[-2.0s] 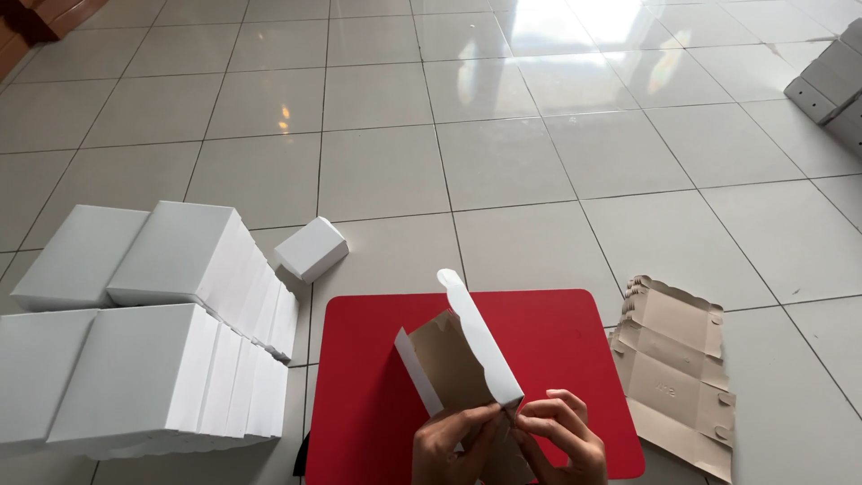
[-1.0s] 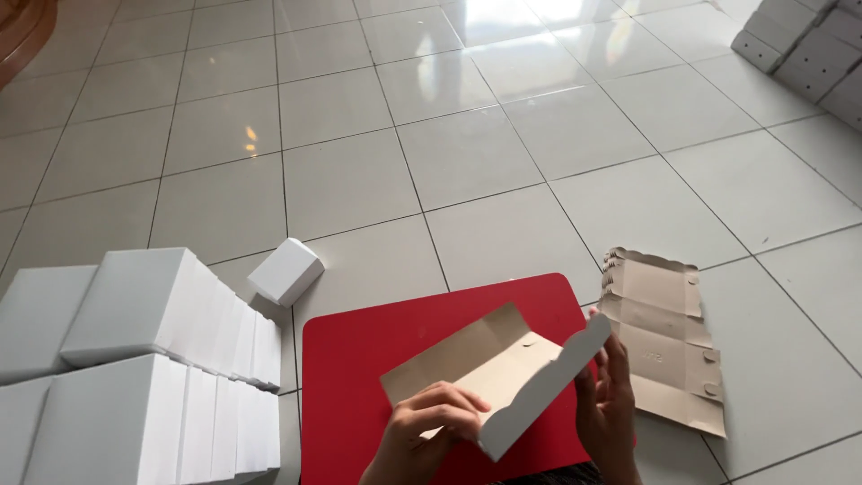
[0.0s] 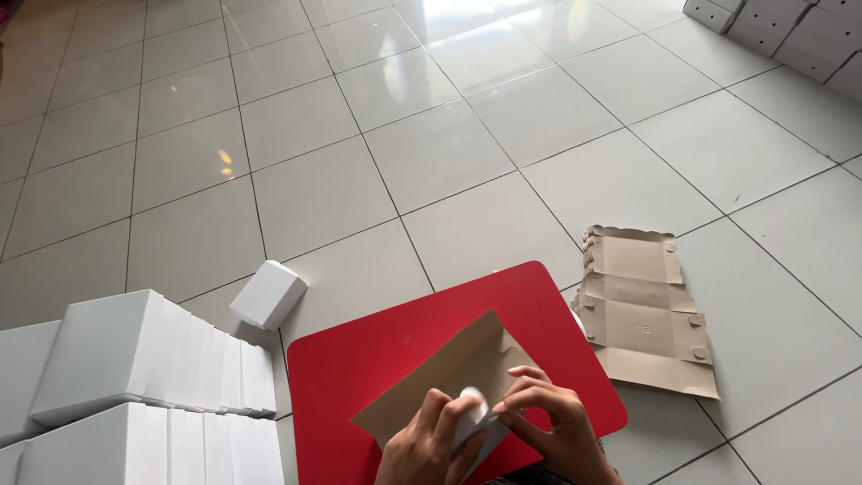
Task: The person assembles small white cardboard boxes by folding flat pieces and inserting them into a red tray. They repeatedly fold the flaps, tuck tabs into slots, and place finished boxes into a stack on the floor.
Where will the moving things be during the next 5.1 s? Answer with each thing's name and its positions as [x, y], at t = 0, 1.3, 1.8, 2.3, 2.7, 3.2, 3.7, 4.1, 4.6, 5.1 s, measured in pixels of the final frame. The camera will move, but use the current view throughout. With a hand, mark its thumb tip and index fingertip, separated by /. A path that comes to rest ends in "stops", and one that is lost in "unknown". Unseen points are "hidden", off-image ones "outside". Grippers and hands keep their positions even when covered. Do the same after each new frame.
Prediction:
white cardboard box: [451, 388] [451, 359] [440, 346] [441, 348] [440, 341] [395, 384] [393, 383] [397, 392] [399, 404] [399, 395]
left hand: [484, 428]/[475, 403] [448, 437]/[456, 408] [440, 454]/[422, 402] [471, 405]/[473, 375] [461, 412]/[468, 382] [457, 451]/[454, 467] [430, 427]/[435, 415] [439, 435]/[444, 433] [460, 452]/[466, 431] [457, 461]/[457, 421]
right hand: [497, 416]/[501, 416] [462, 441]/[460, 438] [454, 412]/[445, 399] [544, 328]/[542, 320] [533, 316]/[531, 284] [449, 452]/[434, 410] [477, 438]/[486, 444] [460, 455]/[474, 461] [463, 443]/[472, 447] [453, 441]/[478, 415]

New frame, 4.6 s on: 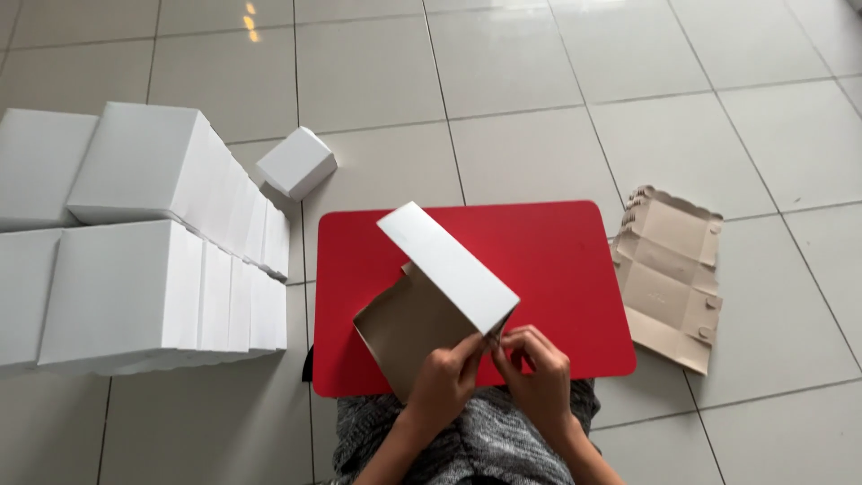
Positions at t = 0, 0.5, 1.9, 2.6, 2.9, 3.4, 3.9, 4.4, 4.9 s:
white cardboard box: [435, 296] [435, 289] [415, 295] [419, 292] [414, 296] [413, 289] [436, 279] [466, 290] [458, 289]
left hand: [483, 353]/[493, 337] [480, 360]/[486, 326] [462, 340]/[463, 322] [464, 337]/[467, 328] [462, 337]/[465, 323] [471, 335]/[459, 327] [454, 328]/[481, 306] [516, 349]/[512, 318] [469, 306]/[468, 310]
right hand: [493, 346]/[501, 352] [479, 343]/[512, 326] [469, 350]/[481, 340] [476, 349]/[482, 350] [476, 348]/[477, 349] [467, 343]/[482, 337] [539, 325]/[519, 300] [535, 333]/[534, 286] [523, 309]/[525, 279]

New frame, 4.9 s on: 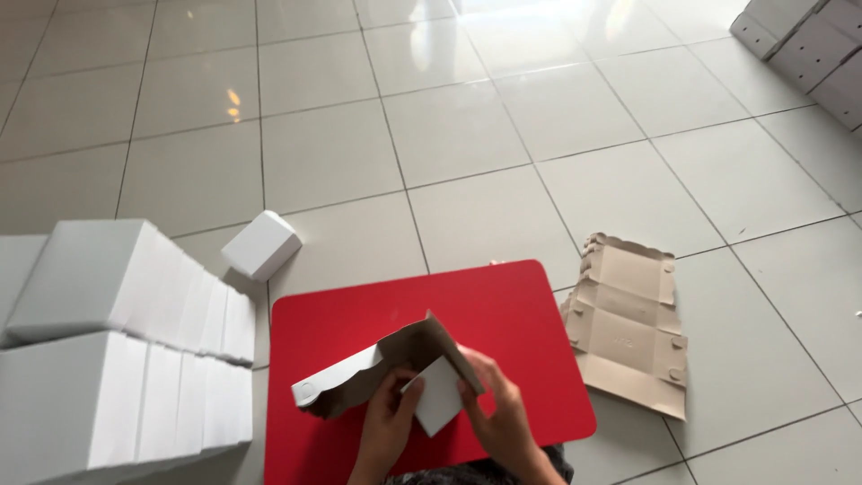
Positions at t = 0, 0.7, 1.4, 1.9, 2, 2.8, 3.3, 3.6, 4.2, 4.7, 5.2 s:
white cardboard box: [401, 366] [403, 379] [389, 381] [404, 375] [411, 380] [388, 398] [380, 406] [377, 406] [382, 405] [376, 399] [399, 391]
left hand: [418, 381]/[420, 384] [346, 344]/[394, 348] [342, 347]/[384, 352] [378, 356]/[407, 357] [373, 366]/[406, 363] [390, 389]/[400, 382] [386, 397]/[392, 386] [389, 398]/[396, 380] [395, 413]/[403, 402] [396, 415]/[400, 397] [413, 393]/[417, 385]
right hand: [460, 383]/[461, 351] [457, 396]/[433, 363] [452, 393]/[429, 359] [446, 364]/[432, 333] [446, 362]/[433, 331] [412, 426]/[406, 386] [385, 406]/[404, 388] [393, 396]/[403, 400] [395, 384]/[406, 388] [394, 376]/[408, 383] [422, 387]/[438, 394]

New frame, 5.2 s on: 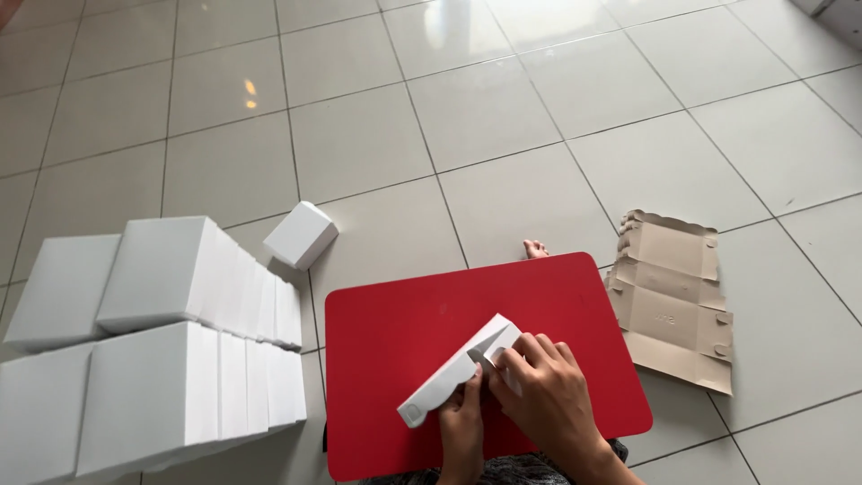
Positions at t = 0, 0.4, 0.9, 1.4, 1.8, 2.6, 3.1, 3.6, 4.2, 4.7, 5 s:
white cardboard box: [465, 368] [464, 371] [465, 369] [467, 364] [459, 355] [455, 346] [455, 355] [460, 350] [457, 346] [458, 342] [477, 316]
left hand: [477, 369]/[478, 362] [479, 379]/[474, 368] [496, 376]/[495, 368] [478, 377]/[478, 369] [466, 369]/[458, 345] [497, 387]/[505, 371] [482, 377]/[485, 356] [485, 365]/[487, 350] [477, 366]/[486, 353] [478, 365]/[479, 343] [461, 421]/[472, 388]
right hand: [490, 363]/[507, 369] [491, 357]/[507, 367] [498, 355]/[515, 365] [486, 347]/[504, 359] [478, 361]/[464, 338] [473, 352]/[470, 326] [494, 387]/[514, 368] [500, 370]/[512, 371] [500, 372]/[511, 378] [493, 383]/[488, 362] [529, 323]/[531, 290]

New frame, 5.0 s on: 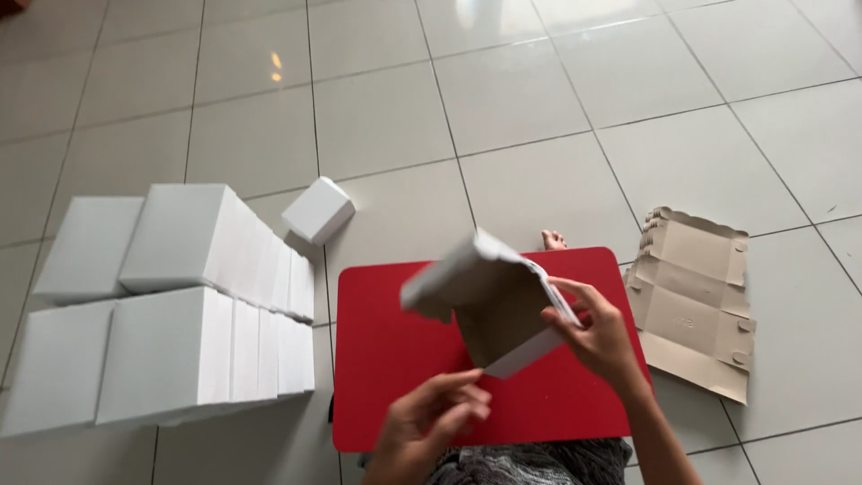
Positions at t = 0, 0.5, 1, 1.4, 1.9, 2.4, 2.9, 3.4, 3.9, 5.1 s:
white cardboard box: [492, 303] [479, 382] [475, 373] [471, 364] [477, 361] [464, 360] [456, 347] [361, 308] [400, 278] [56, 338]
left hand: [468, 406]/[481, 375] [390, 384]/[434, 386] [432, 383]/[450, 339] [437, 383]/[452, 349] [456, 380]/[438, 327] [487, 411]/[472, 342] [466, 401]/[396, 353] [374, 395]/[230, 388] [387, 333]/[328, 290] [404, 397]/[384, 361]
right hand: [545, 314]/[550, 281] [516, 319]/[509, 335] [492, 453]/[478, 342] [486, 435]/[480, 364] [480, 436]/[478, 372] [503, 365]/[516, 327] [496, 326]/[490, 319] [385, 275]/[376, 264] [448, 257]/[445, 247] [471, 263]/[496, 227]

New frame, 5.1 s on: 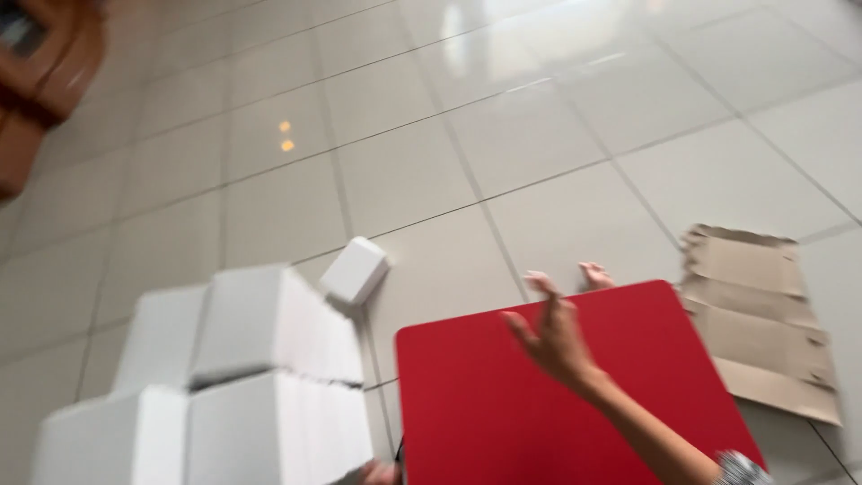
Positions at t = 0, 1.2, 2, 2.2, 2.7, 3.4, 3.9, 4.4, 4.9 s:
flat cardboard box blank: [754, 321] [754, 321] [754, 321] [755, 314] [755, 314] [754, 312] outside [660, 330] [558, 349]
left hand: [455, 470]/[430, 432] [635, 385]/[616, 334] [752, 356]/[764, 351] [736, 384]/[742, 352] [691, 379]/[702, 374] [750, 415]/[723, 398] [743, 426]/[724, 398] [552, 260]/[551, 250] [536, 380]/[524, 356]
right hand: [510, 321]/[531, 281] [677, 346]/[682, 369] [718, 405]/[722, 373] [724, 404]/[729, 378] [745, 388]/[739, 370] [760, 368]/[754, 371] outside [734, 436]/[705, 432] [599, 430]/[595, 421]

